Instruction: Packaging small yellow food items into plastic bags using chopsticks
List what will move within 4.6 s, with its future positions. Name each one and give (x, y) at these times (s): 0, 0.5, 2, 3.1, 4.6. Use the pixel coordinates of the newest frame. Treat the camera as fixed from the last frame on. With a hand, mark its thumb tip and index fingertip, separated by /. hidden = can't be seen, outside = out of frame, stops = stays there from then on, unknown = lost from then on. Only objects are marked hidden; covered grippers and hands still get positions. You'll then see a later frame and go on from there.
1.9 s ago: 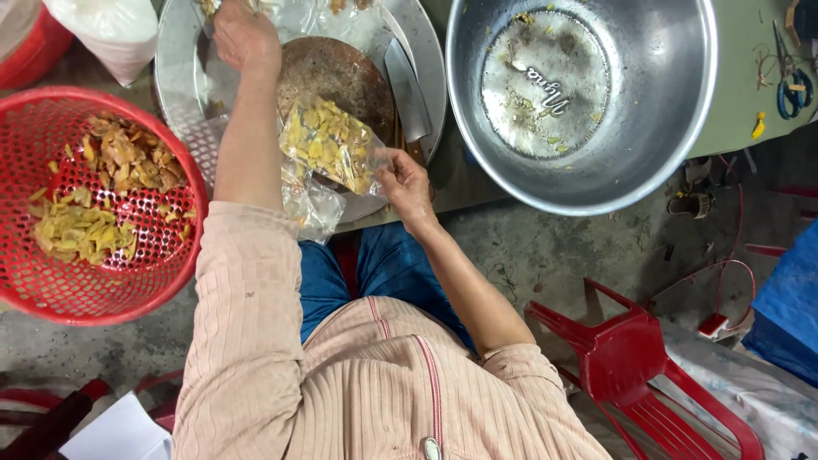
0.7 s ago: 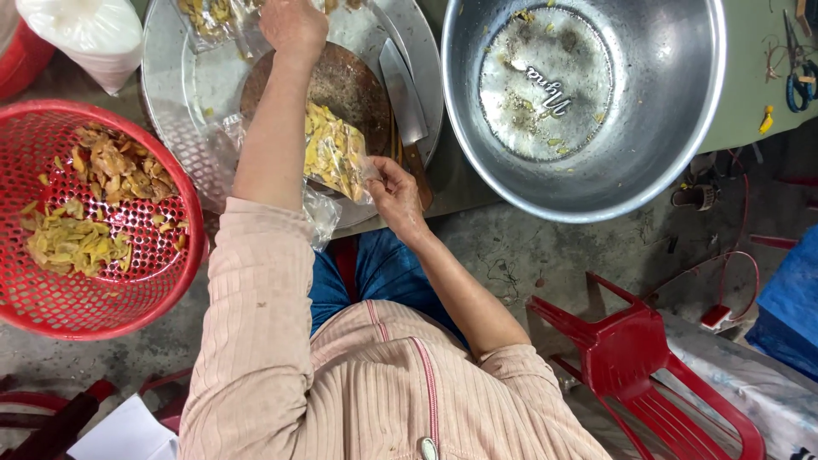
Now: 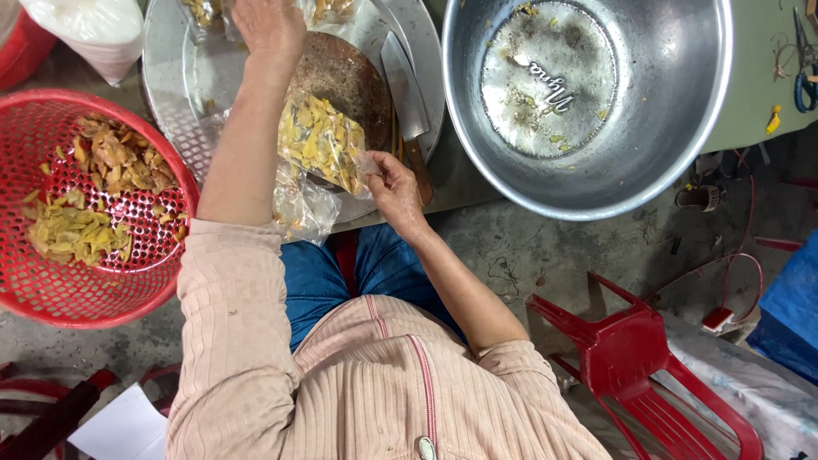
clear plastic bag filled with yellow slices: (322, 141) (319, 138) (342, 140) (338, 147) (347, 153)
left hand: (268, 22)/(283, 1) (311, 33)/(308, 9) (374, 198)/(369, 172) (368, 196)/(371, 195) (343, 104)/(335, 106)
right hand: (368, 172)/(361, 155) (359, 177)/(354, 159) (399, 159)/(403, 140) (423, 144)/(409, 124) (396, 176)/(393, 174)

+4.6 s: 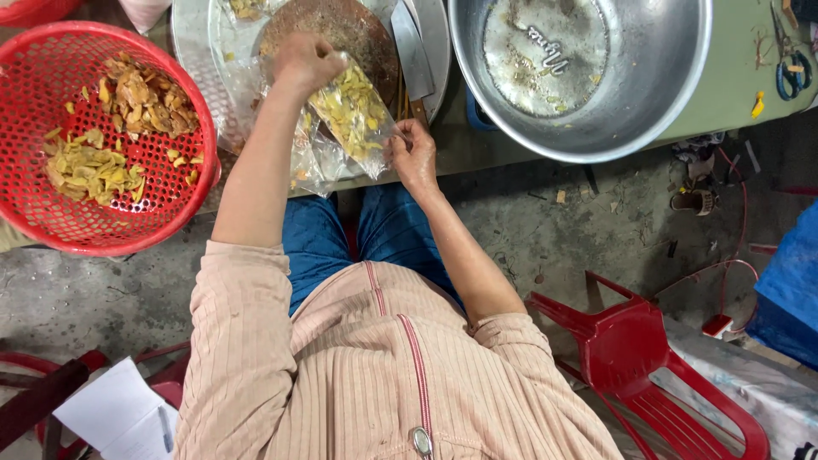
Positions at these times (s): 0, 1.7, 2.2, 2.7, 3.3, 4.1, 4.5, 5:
clear plastic bag filled with yellow slices: (350, 111) outside outside outside outside outside outside hidden
crumpled, nearly empty clear plastic bag: (307, 156) (307, 156) (307, 156) (307, 156) (307, 156) (307, 156) (307, 156) (273, 119)
right hand: (396, 136)/(394, 134) (352, 3)/outside outside/(369, 0) outside outside (355, 35)/outside (339, 94)/(335, 66) (391, 156)/(388, 147)

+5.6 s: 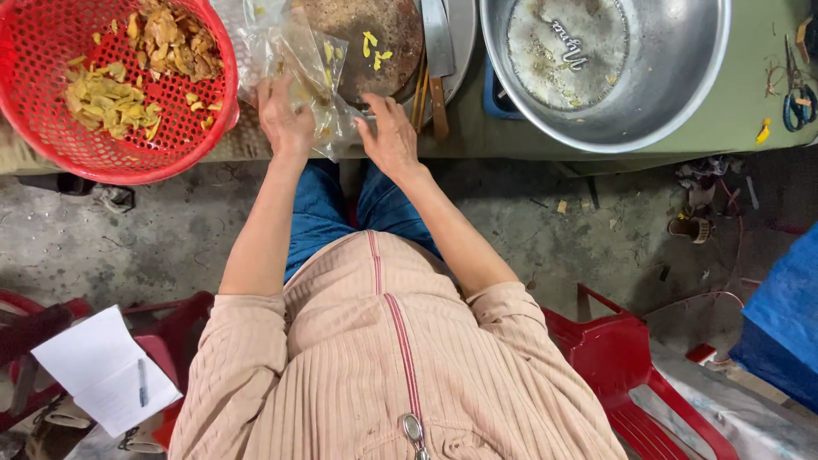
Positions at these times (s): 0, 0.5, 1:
crumpled, nearly empty clear plastic bag: (304, 77) (304, 75) (300, 95)
left hand: (296, 105)/(291, 77) (298, 106)/(279, 68) (287, 124)/(283, 91)
right hand: (359, 118)/(364, 98) (331, 88)/(341, 58) (346, 112)/(347, 98)

